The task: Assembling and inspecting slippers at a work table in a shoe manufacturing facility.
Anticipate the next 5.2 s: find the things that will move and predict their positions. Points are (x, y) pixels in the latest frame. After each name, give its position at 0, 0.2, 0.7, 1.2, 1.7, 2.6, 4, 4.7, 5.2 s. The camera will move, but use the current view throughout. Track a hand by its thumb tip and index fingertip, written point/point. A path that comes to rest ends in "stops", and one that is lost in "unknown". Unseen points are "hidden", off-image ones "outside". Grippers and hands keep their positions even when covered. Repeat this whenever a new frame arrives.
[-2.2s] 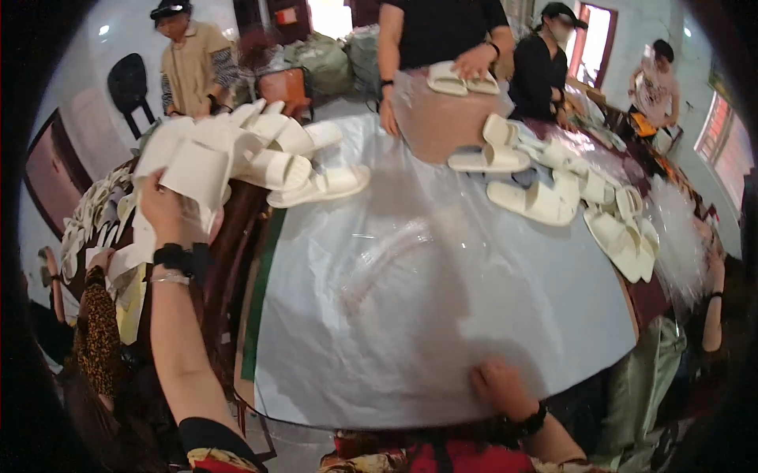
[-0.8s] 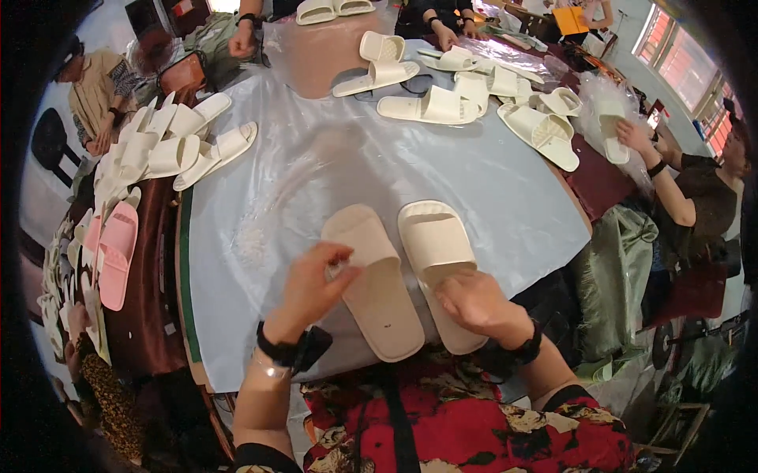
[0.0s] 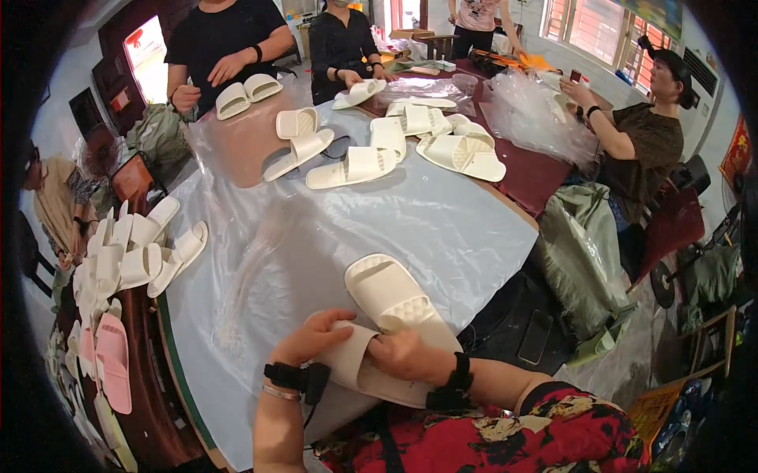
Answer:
cream slide slipper: (400, 305) (400, 305) (400, 305) (400, 305) (400, 305) (400, 305) (396, 292) (390, 282) (393, 283)
left hand: (351, 331)/(355, 318) (352, 331)/(357, 317) (354, 340)/(357, 319) (355, 343)/(359, 321) (358, 340)/(360, 315) (324, 317)/(320, 302) (366, 274)/(369, 275) (341, 289)/(342, 289) (343, 291)/(346, 288)
right hand: (375, 353)/(377, 349) (376, 353)/(378, 349) (376, 354)/(380, 350) (376, 357)/(380, 353) (403, 350)/(394, 341) (423, 357)/(419, 349) (399, 323)/(393, 317) (358, 296)/(350, 289) (358, 300)/(355, 296)

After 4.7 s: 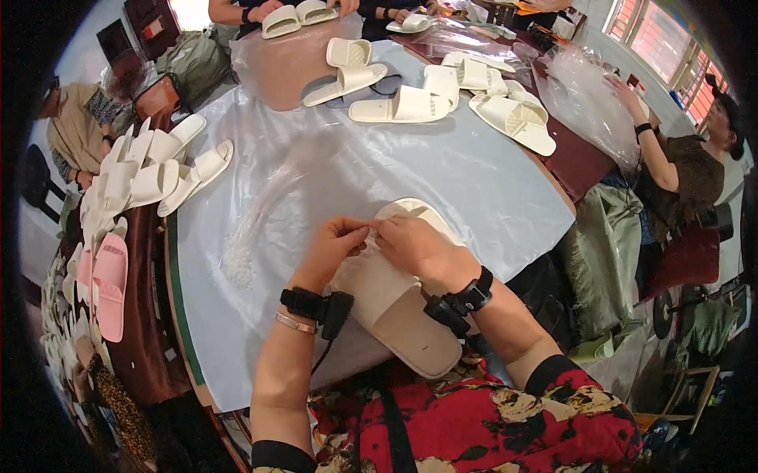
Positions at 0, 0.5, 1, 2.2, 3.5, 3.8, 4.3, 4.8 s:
cream slide slipper: (397, 311) (397, 310) (396, 311) (422, 218) (493, 129) stops
cream slide slipper: (424, 231) (428, 232) (431, 232) (470, 166) (532, 132) stops
pink slide slipper: (85, 272) (85, 272) (85, 272) (85, 272) (85, 272) (85, 272) (95, 262) (122, 211)
pink slide slipper: (110, 285) (110, 285) (110, 285) (110, 285) (110, 285) (110, 285) (121, 272) (144, 234)
left hand: (368, 229)/(368, 230) (371, 232)/(372, 230) (368, 231)/(370, 229) (291, 237)/(284, 228) (226, 234)/(223, 229) (168, 244)/(163, 236) (99, 273)/(85, 262) (121, 237)/(116, 229)
right hand: (386, 240)/(378, 231) (385, 244)/(383, 240) (385, 241)/(384, 236) (467, 201)/(459, 184) (339, 219)/(342, 220) (317, 185)/(306, 176) (386, 259)/(376, 242) (373, 264)/(363, 241)

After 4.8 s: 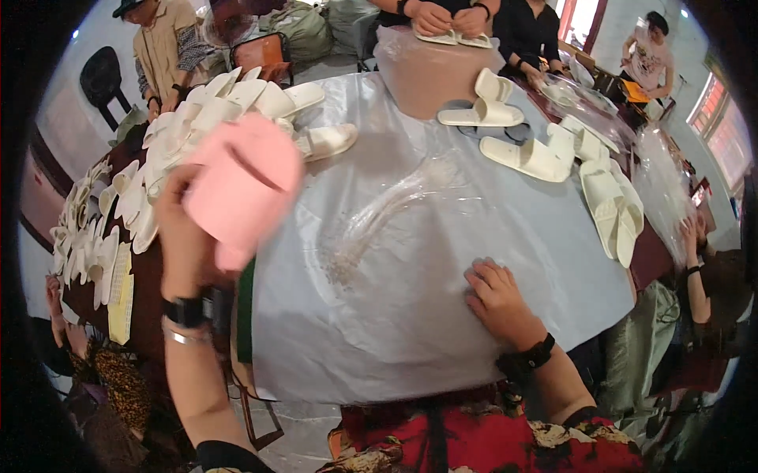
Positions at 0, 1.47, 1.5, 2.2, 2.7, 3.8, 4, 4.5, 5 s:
pink slide slipper: (219, 154) (426, 283) (426, 283) (476, 320) (486, 315) stops
pink slide slipper: (246, 192) (492, 310) (494, 310) (514, 315) stops
left hand: (212, 183)/(207, 171) (406, 209)/(402, 208) (404, 216)/(400, 216) (489, 308)/(490, 301) (448, 295)/(450, 290) (487, 365)/(490, 357) (491, 361)/(494, 352) (520, 385)/(521, 373) (473, 382)/(477, 375)
right hand: (472, 300)/(470, 276) (513, 303)/(527, 271) (514, 302)/(528, 270) (513, 322)/(519, 302) (543, 308)/(543, 304) (528, 385)/(534, 382) (527, 385)/(531, 383) (545, 377)/(550, 373) (591, 345)/(594, 348)

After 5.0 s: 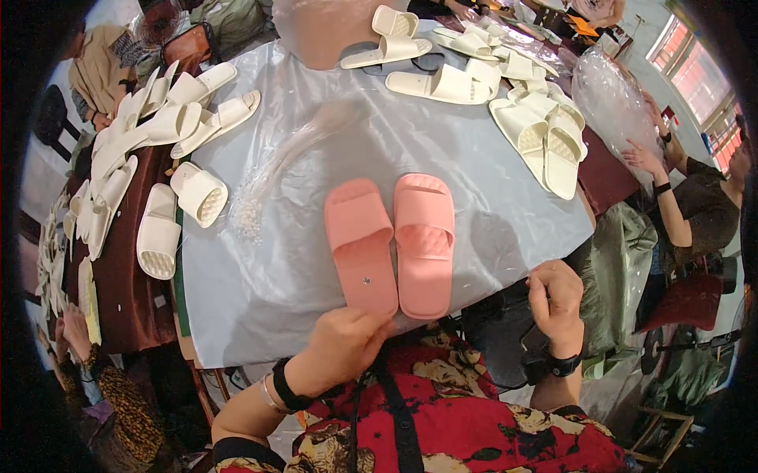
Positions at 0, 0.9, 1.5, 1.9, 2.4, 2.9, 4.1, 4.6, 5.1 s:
pink slide slipper: (361, 246) (379, 259) (386, 265) (386, 265) (386, 265) (386, 265) (383, 260) (398, 258) (389, 258)
pink slide slipper: (424, 245) (431, 244) (434, 224) (437, 221) (434, 224) (431, 228) (431, 228) (440, 256) (435, 257)
left hand: (388, 327)/(391, 318) (371, 215)/(365, 199) (407, 186)/(399, 182) (423, 195)/(416, 202) (414, 197)/(406, 201) (346, 170)/(344, 167) (363, 210)/(358, 207) (381, 186)/(381, 189) (377, 199)/(376, 202)
right hand: (533, 279)/(537, 282) (435, 259)/(446, 257) (421, 259)/(419, 235) (386, 230)/(391, 196) (403, 254)/(410, 232) (409, 265)/(421, 235) (409, 265)/(413, 241) (397, 204)/(391, 189) (396, 204)/(395, 203)

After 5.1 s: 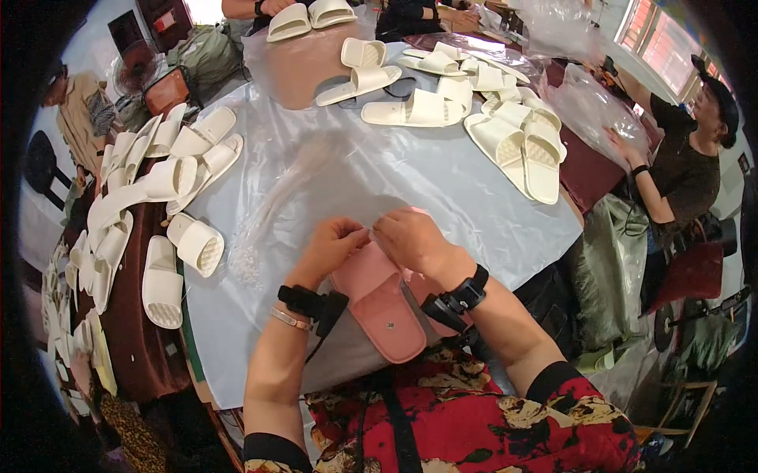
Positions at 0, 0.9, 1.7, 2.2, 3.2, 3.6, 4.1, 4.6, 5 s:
pink slide slipper: (379, 297) (384, 302) (391, 300) (620, 109) stops
pink slide slipper: (426, 284) (430, 273) (437, 282) (529, 78) stops
cream slide slipper: (195, 245) (195, 245) (195, 245) (195, 245) (195, 245) (211, 252) (212, 256) (171, 201) (320, 205)
cream slide slipper: (162, 281) (162, 281) (162, 281) (162, 281) (163, 263) (170, 258) (172, 264) (171, 284) (346, 292)
left hand: (366, 233)/(365, 235) (360, 233)/(361, 238) (335, 221)/(344, 229) (316, 250)/(318, 254) (183, 271)/(175, 247) (197, 275)/(194, 257) (197, 279)/(190, 272) (159, 253)/(162, 242) (303, 266)/(308, 259)
right hand: (384, 236)/(384, 234) (384, 245)/(383, 238) (399, 228)/(402, 221) (541, 105)/(537, 98) (427, 262)/(416, 251) (424, 266)/(418, 258) (419, 268)/(413, 254) (416, 276)/(409, 258) (430, 264)/(422, 250)

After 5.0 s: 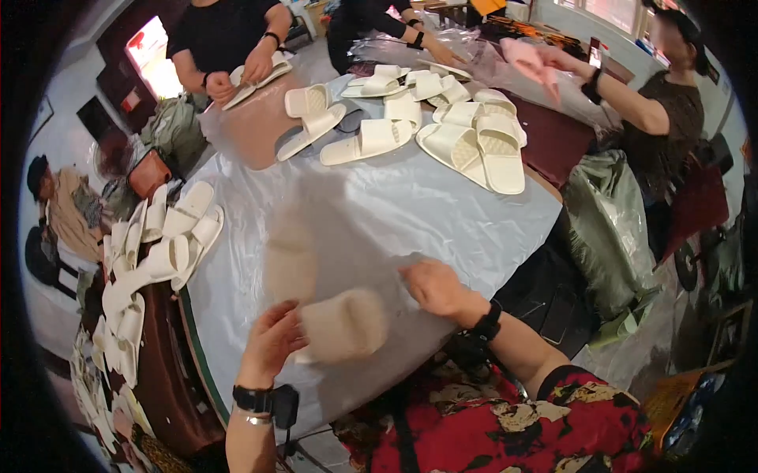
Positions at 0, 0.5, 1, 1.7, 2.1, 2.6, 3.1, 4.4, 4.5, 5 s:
cream slide slipper: (290, 258) (328, 257) (323, 270) (323, 270) (323, 270) (323, 270) (327, 273) (366, 321) (365, 321) (362, 329)
cream slide slipper: (338, 328) (357, 300) (365, 280) stops
bundle of clear plastic ties: (267, 261) (267, 261) (267, 261) (272, 256) (269, 257) (238, 263) stops
left hand: (293, 313)/(299, 305) (323, 305)/(299, 277) (333, 313)/(328, 297) (263, 286)/(262, 285) (293, 288)/(294, 286) (302, 300)/(302, 295) (318, 246)/(311, 229) (338, 297)/(333, 288) (337, 297)/(334, 287) (332, 302)/(330, 290)
right hand: (413, 284)/(403, 272) (419, 305)/(419, 282) (414, 261)/(413, 235) (393, 191)/(383, 185) (294, 279)/(293, 271) (347, 264)/(337, 263) (463, 214)/(451, 200) (465, 338)/(472, 334) (464, 339)/(472, 336) (376, 310)/(378, 306)

